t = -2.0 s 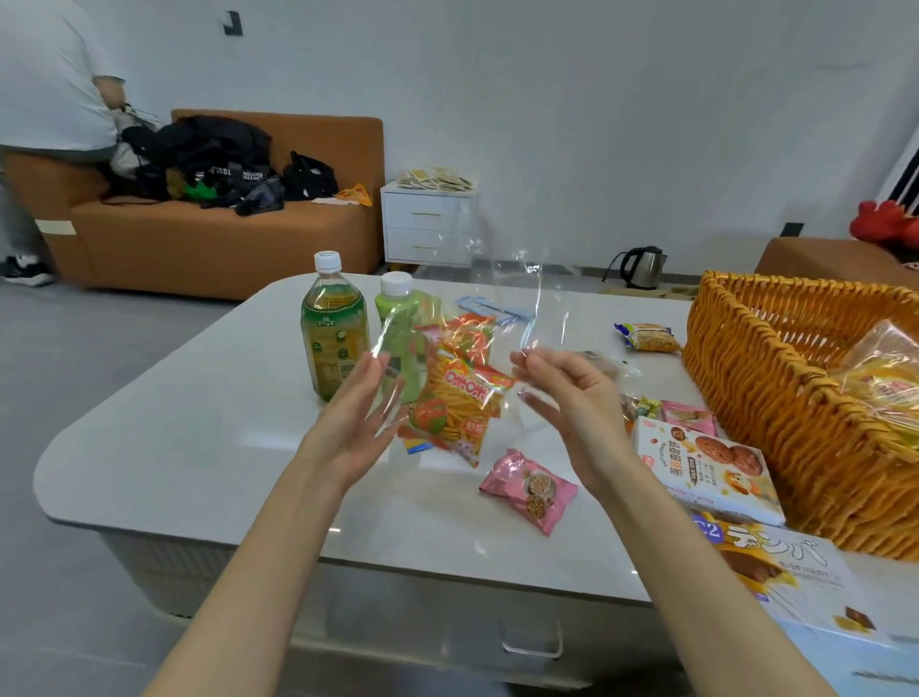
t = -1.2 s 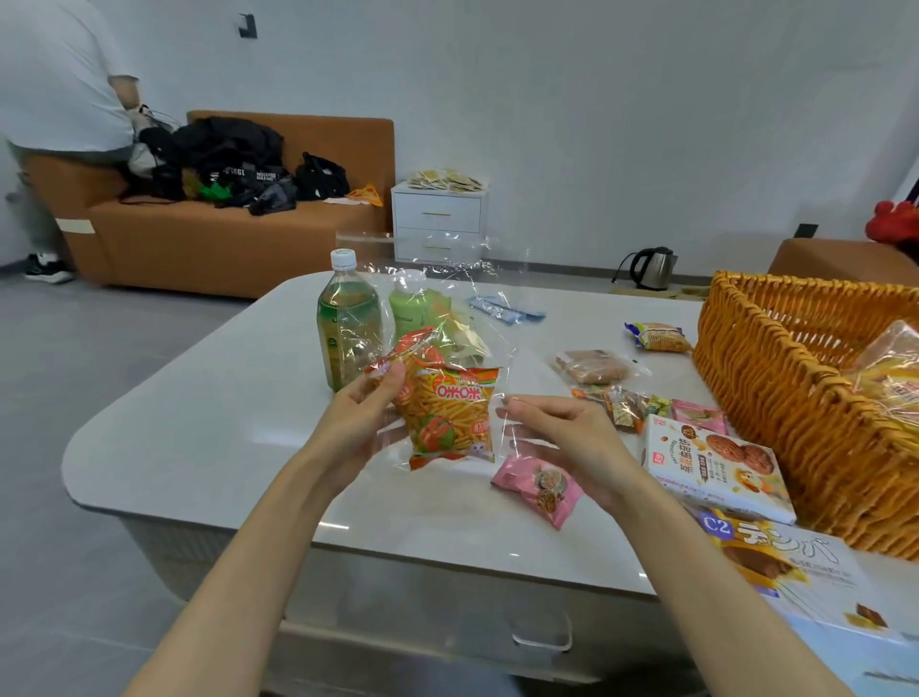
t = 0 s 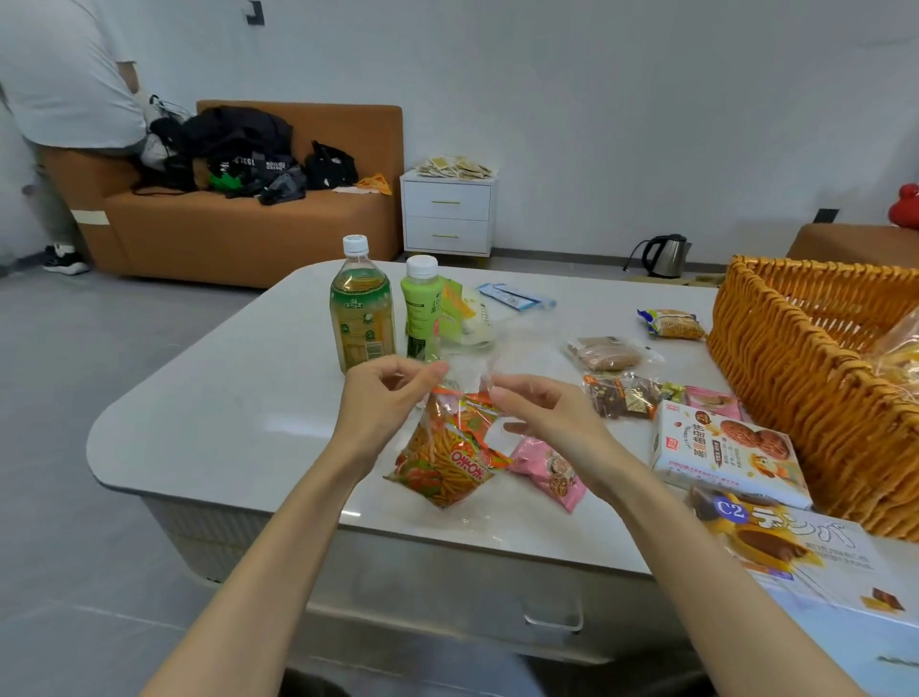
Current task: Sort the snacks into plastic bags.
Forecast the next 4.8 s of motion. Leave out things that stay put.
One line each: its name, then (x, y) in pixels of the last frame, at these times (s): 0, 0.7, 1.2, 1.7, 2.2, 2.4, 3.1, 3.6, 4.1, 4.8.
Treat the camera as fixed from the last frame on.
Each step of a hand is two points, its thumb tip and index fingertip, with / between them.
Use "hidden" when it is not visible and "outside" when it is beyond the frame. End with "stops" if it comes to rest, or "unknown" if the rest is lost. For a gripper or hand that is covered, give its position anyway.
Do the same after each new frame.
clear plastic bag: (459, 402) (475, 399) (499, 366) (515, 415) (503, 399) (504, 407) (516, 463) (512, 449) (502, 458) (507, 436)
orange snack packet: (445, 460) (443, 450) (446, 388) (469, 427) (448, 414) (472, 439) (480, 485) (476, 468) (457, 487) (395, 464)
orange snack packet: (467, 412) (475, 410) (491, 361) (526, 415) (531, 396) (522, 376) (516, 439) (501, 410) (464, 424) (404, 425)
left hand: (445, 364)/(436, 383) (412, 336)/(394, 336) (432, 348)/(441, 357) (471, 383)/(482, 380) (452, 368)/(455, 362) (473, 388)/(478, 378) (479, 373)/(503, 357) (469, 394)/(477, 386) (473, 400)/(467, 384) (529, 420)/(508, 375)
right hand: (486, 395)/(484, 385) (536, 378)/(546, 390) (561, 373)/(602, 361) (536, 402)/(523, 382) (544, 380)/(539, 391) (546, 373)/(531, 368) (494, 463)/(483, 422) (504, 419)/(500, 398) (490, 435)/(480, 443) (620, 411)/(607, 403)

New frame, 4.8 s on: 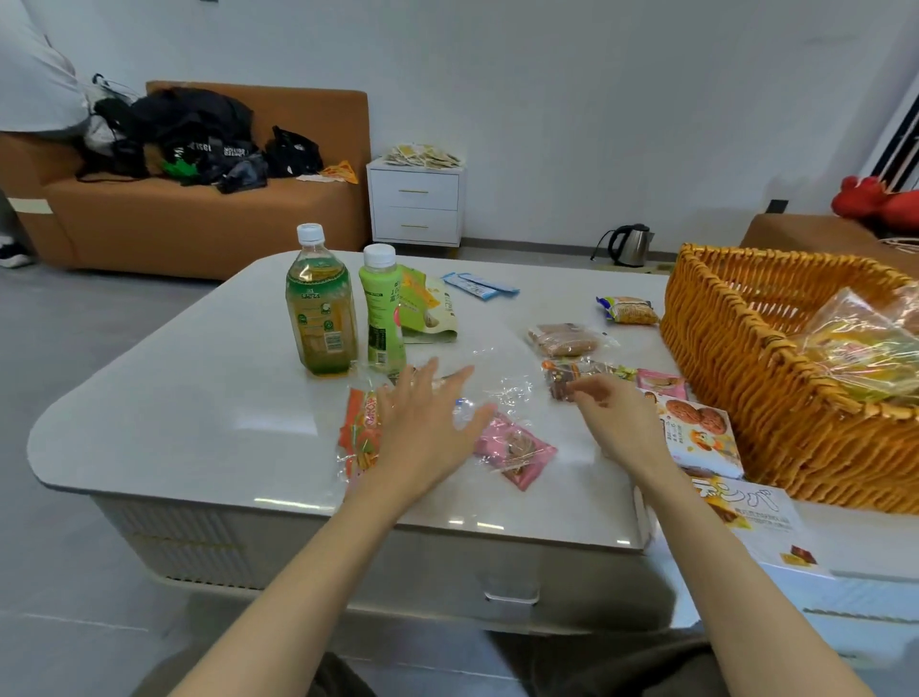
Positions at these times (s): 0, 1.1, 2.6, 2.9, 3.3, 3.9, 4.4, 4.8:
clear plastic bag: (467, 417) (414, 401) (414, 401) (414, 401) (427, 404) (428, 422) (400, 420) (419, 438)
orange snack packet: (362, 448) (333, 432) (333, 432) (333, 432) (333, 432) (333, 432) (333, 432) (315, 450)
orange snack packet: (365, 408) (364, 391) (364, 391) (364, 391) (364, 391) (364, 391) (364, 391) (336, 401)
yellow snack packet with purple edges: (629, 310) (629, 310) (579, 291) (537, 365) (554, 402) (536, 443) (514, 442) (479, 436)
left hand: (491, 401)/(471, 358) (528, 353)/(533, 326) (553, 286)/(525, 270) (520, 374)/(507, 353) (479, 443)/(432, 367) (464, 483)/(436, 395) (454, 438)/(449, 441) (432, 390)/(431, 403)
right hand: (580, 392)/(568, 384) (611, 343)/(613, 319) (586, 253)/(587, 278) (532, 356)/(534, 349) (547, 380)/(545, 380) (523, 422)/(531, 416) (510, 427)/(517, 422) (491, 427)/(487, 429)

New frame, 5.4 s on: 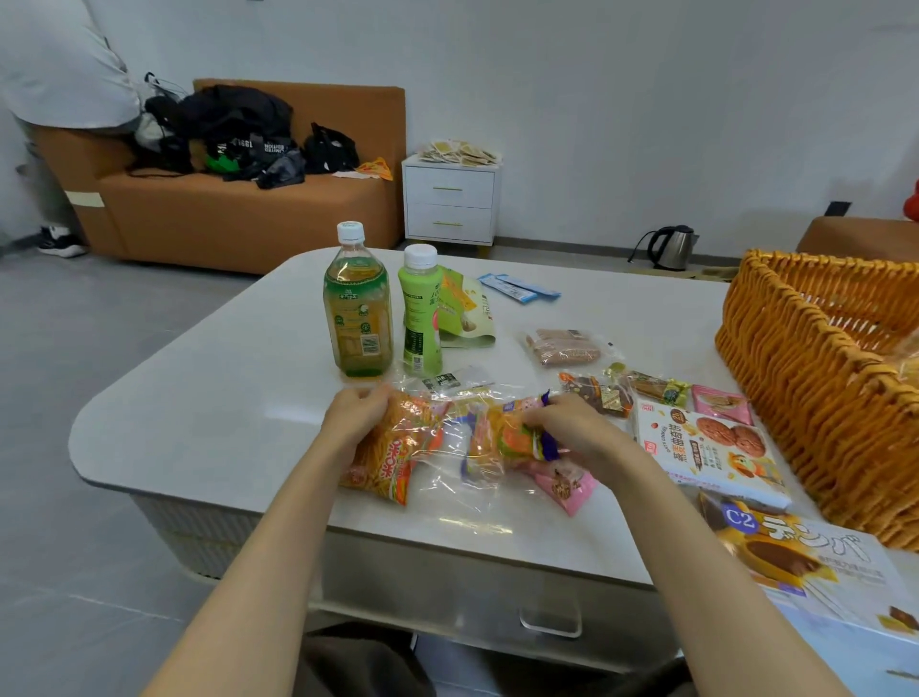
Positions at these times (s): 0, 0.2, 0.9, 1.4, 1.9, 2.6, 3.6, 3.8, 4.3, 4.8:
clear plastic bag: (445, 443) (455, 445) (469, 425) (472, 435) (484, 421) (491, 342) (510, 397) (517, 405) (518, 408) (521, 417)
orange snack packet: (381, 466) (407, 467) (436, 465) (450, 480) (470, 463) (491, 412) (523, 474) (531, 471) (544, 481) (546, 488)
orange snack packet: (409, 420) (412, 415) (418, 401) (421, 411) (446, 413) (444, 399) (451, 486) (457, 485) (465, 492) (471, 492)
yellow snack packet with purple edges: (510, 433) (483, 406) (495, 386) (495, 408) (508, 379) (466, 330) (476, 424) (484, 420) (487, 432) (491, 426)
left hand: (395, 381)/(391, 401) (402, 378)/(405, 394) (377, 339)/(416, 350) (417, 349)/(452, 375) (492, 384)/(462, 344) (440, 341)/(471, 346) (459, 356)/(469, 352) (466, 353)/(480, 338) (476, 360)/(487, 331) (471, 359)/(487, 333)
right hand: (527, 422)/(530, 424) (507, 409)/(494, 414) (521, 377)/(508, 366) (514, 380)/(495, 377) (524, 361)/(527, 369) (560, 331)/(578, 313) (599, 314)/(612, 278) (551, 301)/(522, 288) (524, 334)/(514, 355) (502, 377)/(513, 383)

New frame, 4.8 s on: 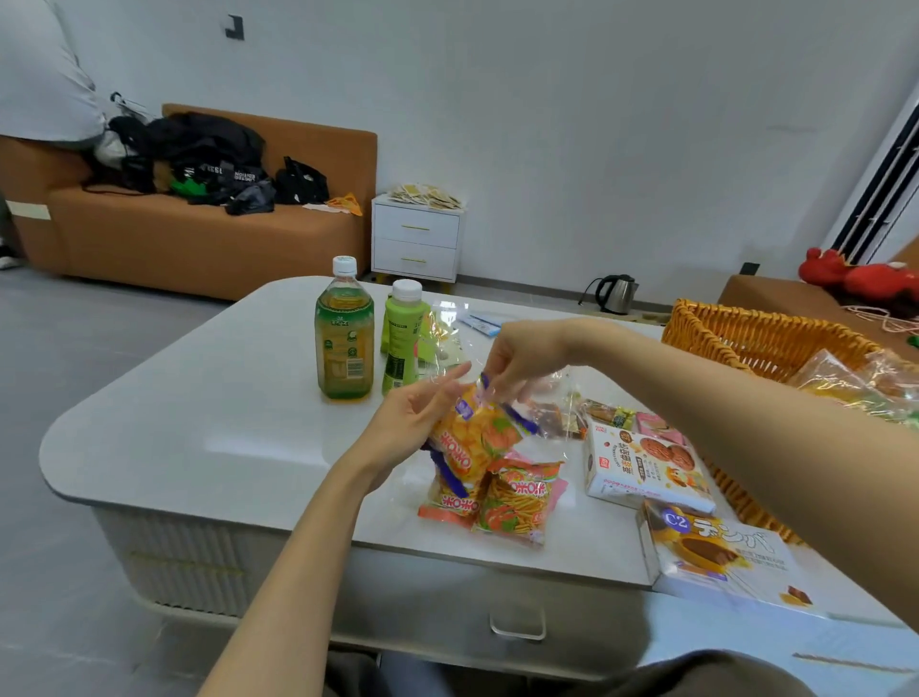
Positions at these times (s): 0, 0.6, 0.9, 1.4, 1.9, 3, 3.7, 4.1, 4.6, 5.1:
clear plastic bag: (500, 431) (496, 478) (484, 487) (471, 431) (484, 405) (490, 406) (489, 415) (468, 431) (480, 456) (416, 443)
orange snack packet: (517, 500) (507, 530) (494, 545) (499, 496) (519, 469) (532, 484) (538, 490) (502, 496) (476, 528) (330, 485)
orange snack packet: (449, 504) (431, 529) (423, 539) (421, 510) hidden hidden hidden hidden hidden hidden
yellow snack packet with purple edges: (475, 438) (466, 471) (443, 490) (443, 462) (458, 448) (468, 460) (462, 469) (437, 457) (457, 445) (398, 417)
left hand: (461, 379)/(472, 358) (456, 377)/(460, 357) (461, 377)/(470, 355) (425, 355)/(438, 337) (470, 402)/(462, 406) (501, 429)/(468, 426) (473, 408)/(468, 422) (421, 368)/(432, 390) (520, 479)/(460, 397) (409, 460)/(409, 396)
right hand: (484, 396)/(493, 401) (501, 407)/(488, 423) (489, 426)/(460, 446) (518, 338)/(488, 338) (523, 405)/(502, 411) (542, 406)/(514, 405) (566, 387)/(533, 402) (544, 413)/(513, 420) (552, 393)/(541, 409) (564, 429)/(537, 421)

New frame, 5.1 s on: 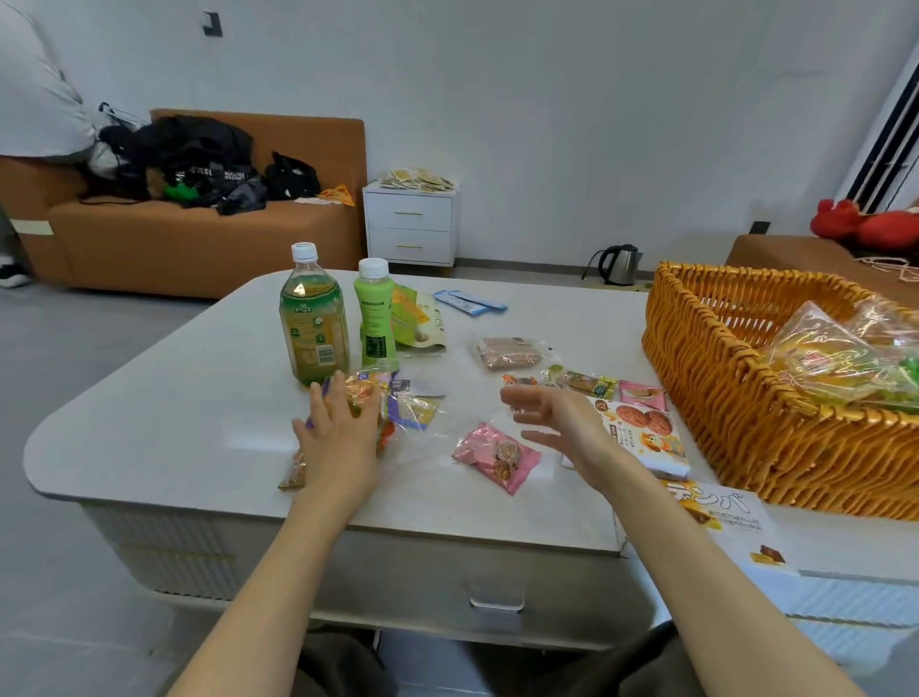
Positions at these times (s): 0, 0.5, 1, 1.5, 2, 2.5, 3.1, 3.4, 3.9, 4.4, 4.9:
clear plastic bag: (391, 424) (390, 431) (381, 435) (381, 435) (381, 435) (381, 435) (378, 427) (382, 427) (364, 432) stops
orange snack packet: (296, 469) (313, 459) stops
yellow snack packet with purple edges: (365, 398) (341, 401) stops
dark brown snack packet with orange corners: (524, 382) (524, 382) (524, 382) (512, 391) (527, 364) (497, 334) (489, 331) (527, 318) (527, 375) (552, 341) (565, 350)
clear packet of light brown snack: (510, 352) (510, 352) (510, 352) (510, 352) (510, 352) (510, 352) (480, 350) (504, 329) (482, 404) (478, 341) (541, 383)
left hand: (376, 441)/(374, 377) (485, 460)/(464, 406) (485, 422)/(454, 404) (461, 388)/(467, 360) (459, 394)/(465, 357) (446, 372)/(450, 340) (465, 399)/(450, 417) (475, 434)/(451, 462) (486, 414)/(477, 359) (470, 385)/(446, 376) (448, 396)/(418, 378)
right hand: (528, 400)/(502, 393) (488, 449)/(518, 424) (537, 399)/(534, 389) (515, 409)/(527, 382) (519, 376)/(538, 369) (495, 328)/(519, 343) (491, 331)/(514, 337) (539, 316)/(559, 332) (528, 368)/(547, 369) (567, 332)/(558, 345) (582, 348)/(565, 359)

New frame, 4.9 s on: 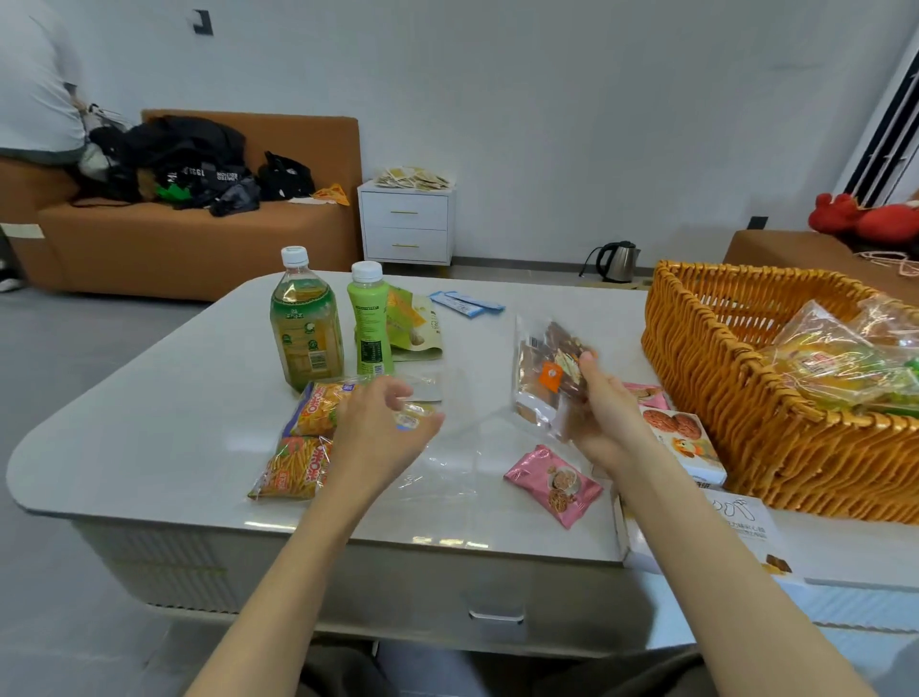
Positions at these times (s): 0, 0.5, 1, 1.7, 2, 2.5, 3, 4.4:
clear plastic bag: (352, 446) (351, 448) (341, 452) (343, 450) (346, 448) (352, 449) (386, 452) (385, 448)
orange snack packet: (296, 469) (296, 469) (296, 469) (296, 469) (296, 469) (296, 469) (321, 482) (330, 478)
yellow snack packet with purple edges: (320, 410) (320, 410) (320, 410) (320, 410) (320, 410) (320, 410) (347, 420) (355, 416)
dark brown snack packet with orange corners: (560, 362) (520, 422) (489, 430) (493, 414) (494, 401) (483, 405) (467, 427) (477, 425)
clear packet of light brown snack: (537, 391) (535, 470) (497, 476) (483, 459) (477, 449) (457, 443) (411, 459) (412, 452)
left hand: (441, 406)/(411, 388) (430, 444)/(401, 422) (431, 442)/(428, 450) (431, 467)/(399, 463) (434, 464)/(418, 478) (443, 467)/(428, 479) (327, 406)/(314, 411) (343, 398)/(322, 394)
right hand: (578, 355)/(561, 366) (523, 416)/(509, 418) (479, 429)/(487, 415) (487, 412)/(485, 412) (488, 403)/(486, 392) (474, 404)/(482, 386) (460, 430)/(459, 432) (486, 421)/(477, 413)

